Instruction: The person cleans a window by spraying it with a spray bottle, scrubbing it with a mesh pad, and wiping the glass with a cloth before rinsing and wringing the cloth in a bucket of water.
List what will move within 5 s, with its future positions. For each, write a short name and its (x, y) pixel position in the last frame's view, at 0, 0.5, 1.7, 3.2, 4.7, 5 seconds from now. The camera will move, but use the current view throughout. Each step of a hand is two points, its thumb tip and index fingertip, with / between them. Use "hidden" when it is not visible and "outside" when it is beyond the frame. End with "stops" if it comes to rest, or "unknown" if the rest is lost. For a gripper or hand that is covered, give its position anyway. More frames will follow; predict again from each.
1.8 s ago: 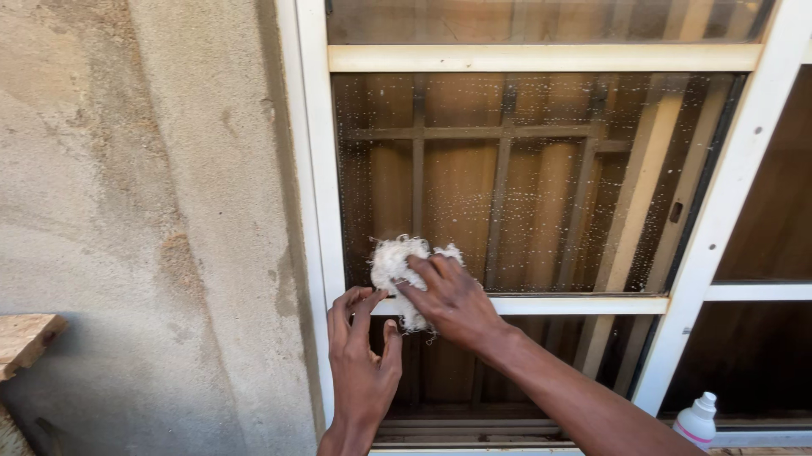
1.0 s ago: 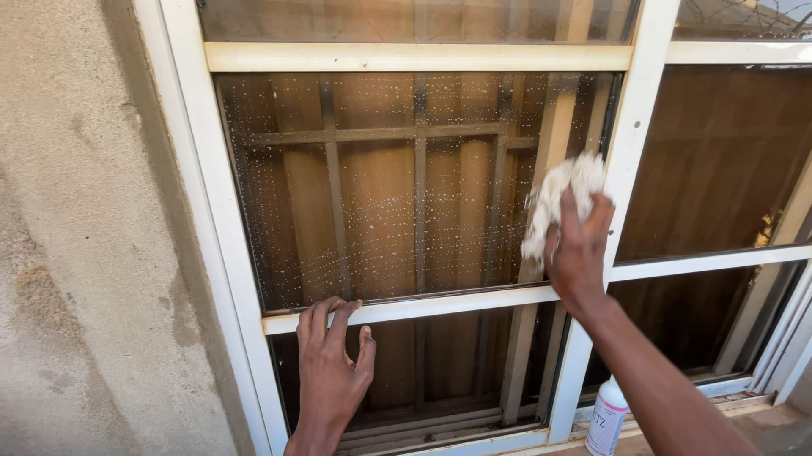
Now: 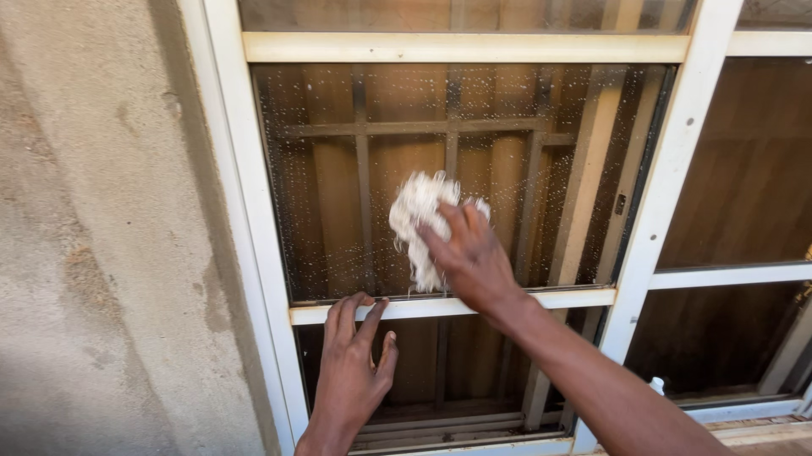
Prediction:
white stringy mesh pad: (429, 222) (346, 165) (308, 266) (312, 296) (602, 169) (628, 101)
left hand: (387, 337)/(380, 304) (386, 346)/(377, 309) (356, 383)/(372, 351) (298, 378)/(312, 357) (423, 338)/(409, 290) (422, 339)/(409, 291)
right hand: (442, 243)/(418, 228) (389, 181)/(336, 156) (327, 275)/(290, 275) (333, 317)/(303, 310) (589, 188)/(600, 155) (617, 123)/(630, 77)

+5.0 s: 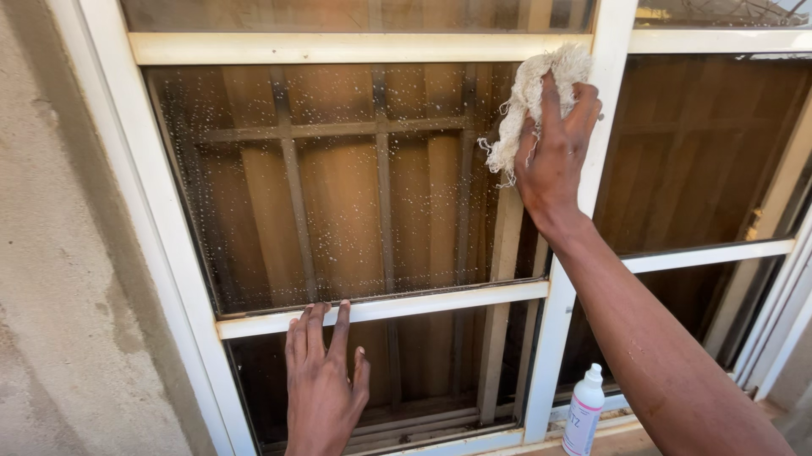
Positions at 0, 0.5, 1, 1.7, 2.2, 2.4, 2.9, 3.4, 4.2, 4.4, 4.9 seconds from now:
white stringy mesh pad: (542, 101) (430, 119) (241, 161) (396, 109) (526, 182) (510, 240) (343, 288) (218, 253) (435, 132) (473, 186) outside
left hand: (354, 352)/(339, 303) (357, 355)/(337, 305) (352, 364)/(331, 315) (347, 364)/(330, 314) (345, 365)/(334, 315) (345, 366)/(333, 317) (269, 368)/(259, 327) (237, 394)/(203, 324) (251, 376)/(235, 332) (256, 372)/(237, 333) (318, 445)/(307, 397)
right hand: (534, 123)/(541, 77) (433, 146)/(431, 97) (262, 180)/(219, 154) (404, 141)/(391, 91) (520, 203)/(532, 170) (499, 259)/(513, 230) (353, 311)/(337, 299) (235, 273)/(200, 257) (426, 158)/(433, 114) (462, 204)/(475, 164) outside/(465, 438)

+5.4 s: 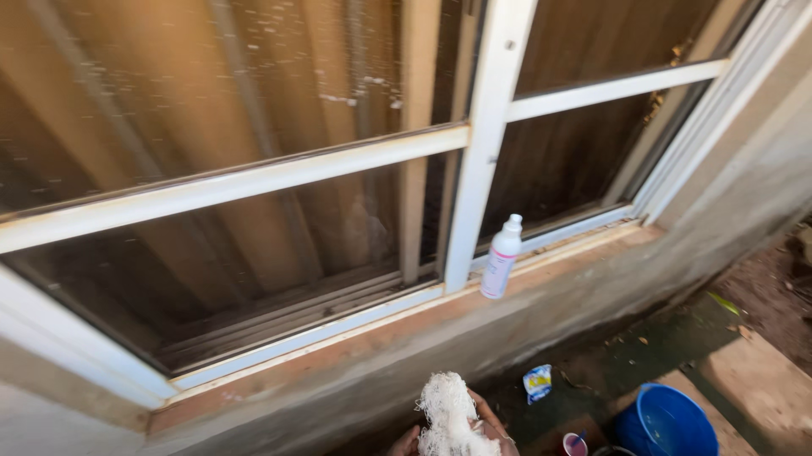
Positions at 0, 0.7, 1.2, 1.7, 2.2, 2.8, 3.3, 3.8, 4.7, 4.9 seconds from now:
white stringy mesh pad: (450, 415) (531, 421) outside (697, 454) (670, 395) (609, 385) (612, 387) (629, 376) stops
white cloth: hidden outside outside outside outside outside (591, 455) (596, 452) (623, 428) (625, 427)
left hand: (436, 453)/(418, 416) (503, 443)/(497, 408) outside/(556, 449) outside/(638, 440) (645, 421)/(630, 409) (600, 395)/(590, 384) (597, 401)/(592, 389) (616, 410)/(610, 399) (655, 392)/(652, 386) (657, 393)/(653, 388)
right hand: (457, 414)/(459, 381) (544, 440)/(537, 403) outside outside (650, 433)/(660, 411) (621, 421)/(630, 416) (613, 424)/(624, 422) (650, 419)/(649, 421) (635, 406)/(633, 400) (634, 410)/(630, 408)

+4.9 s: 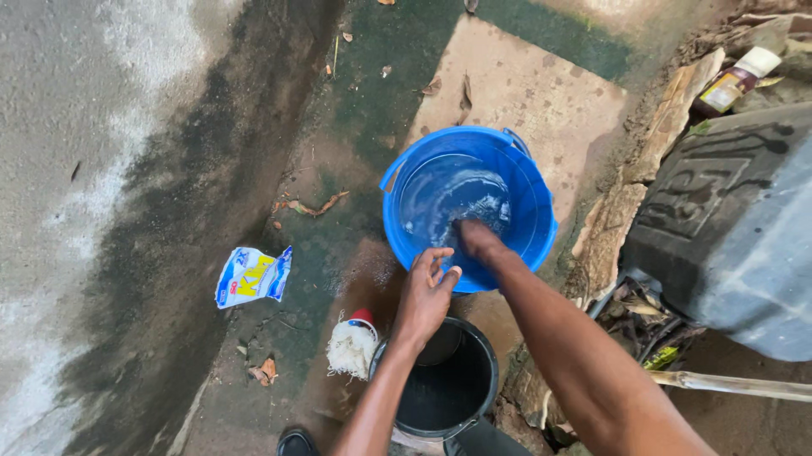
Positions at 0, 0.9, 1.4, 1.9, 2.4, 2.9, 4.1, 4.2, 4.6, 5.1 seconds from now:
white cloth: (472, 211) (467, 241) (483, 270) (493, 281) (497, 292) (517, 261) (521, 259) (520, 260) (514, 249) (510, 245)
left hand: (457, 270)/(450, 252) (484, 240)/(489, 240) (504, 280)/(513, 273) (473, 295)/(457, 270) (567, 391)/(578, 330) (585, 385)/(587, 337) (543, 296)/(538, 269) (546, 301)/(535, 280) (562, 359)/(560, 336) (548, 345)/(537, 330)
right hand: (459, 235)/(454, 229) (524, 313)/(503, 289) (558, 268)/(523, 266) (560, 286)/(553, 282) (559, 291)/(526, 273) (591, 380)/(534, 289) (563, 374)/(574, 385) (567, 389)/(574, 400) (688, 424)/(632, 340) (606, 339)/(614, 316)

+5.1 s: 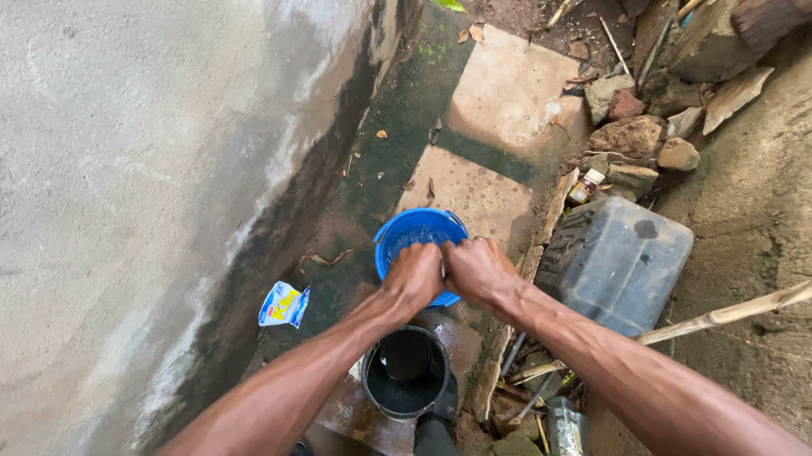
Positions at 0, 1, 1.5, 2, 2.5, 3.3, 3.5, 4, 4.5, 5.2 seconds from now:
white cloth: (426, 253) (397, 262) outside hidden hidden hidden hidden hidden hidden hidden
left hand: (433, 279)/(430, 275) (397, 303)/(370, 258) outside unknown
right hand: (455, 271)/(458, 261) (423, 265)/(413, 247) outside unknown

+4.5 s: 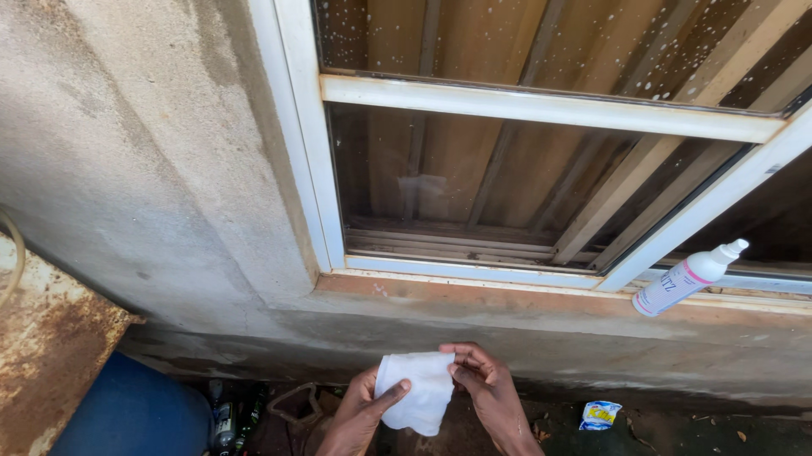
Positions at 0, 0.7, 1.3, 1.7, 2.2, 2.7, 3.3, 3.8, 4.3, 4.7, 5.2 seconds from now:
white cloth: (416, 390) (430, 348) (428, 340) (439, 349) (452, 327) (500, 282) (613, 124) outside hidden hidden hidden
left hand: (408, 384)/(414, 373) (431, 342)/(426, 333) (399, 326)/(422, 318) (433, 348)/(431, 333) (432, 316)/(435, 312) (468, 263)/(466, 238) (611, 6)/outside (762, 73)/outside (445, 31)/outside outside outside
right hand: (451, 368)/(444, 347) (449, 353)/(447, 354) (434, 353)/(440, 329) (451, 347)/(459, 320) (477, 327)/(465, 311) (532, 290)/(520, 253) (696, 90)/(647, 70) outside unknown

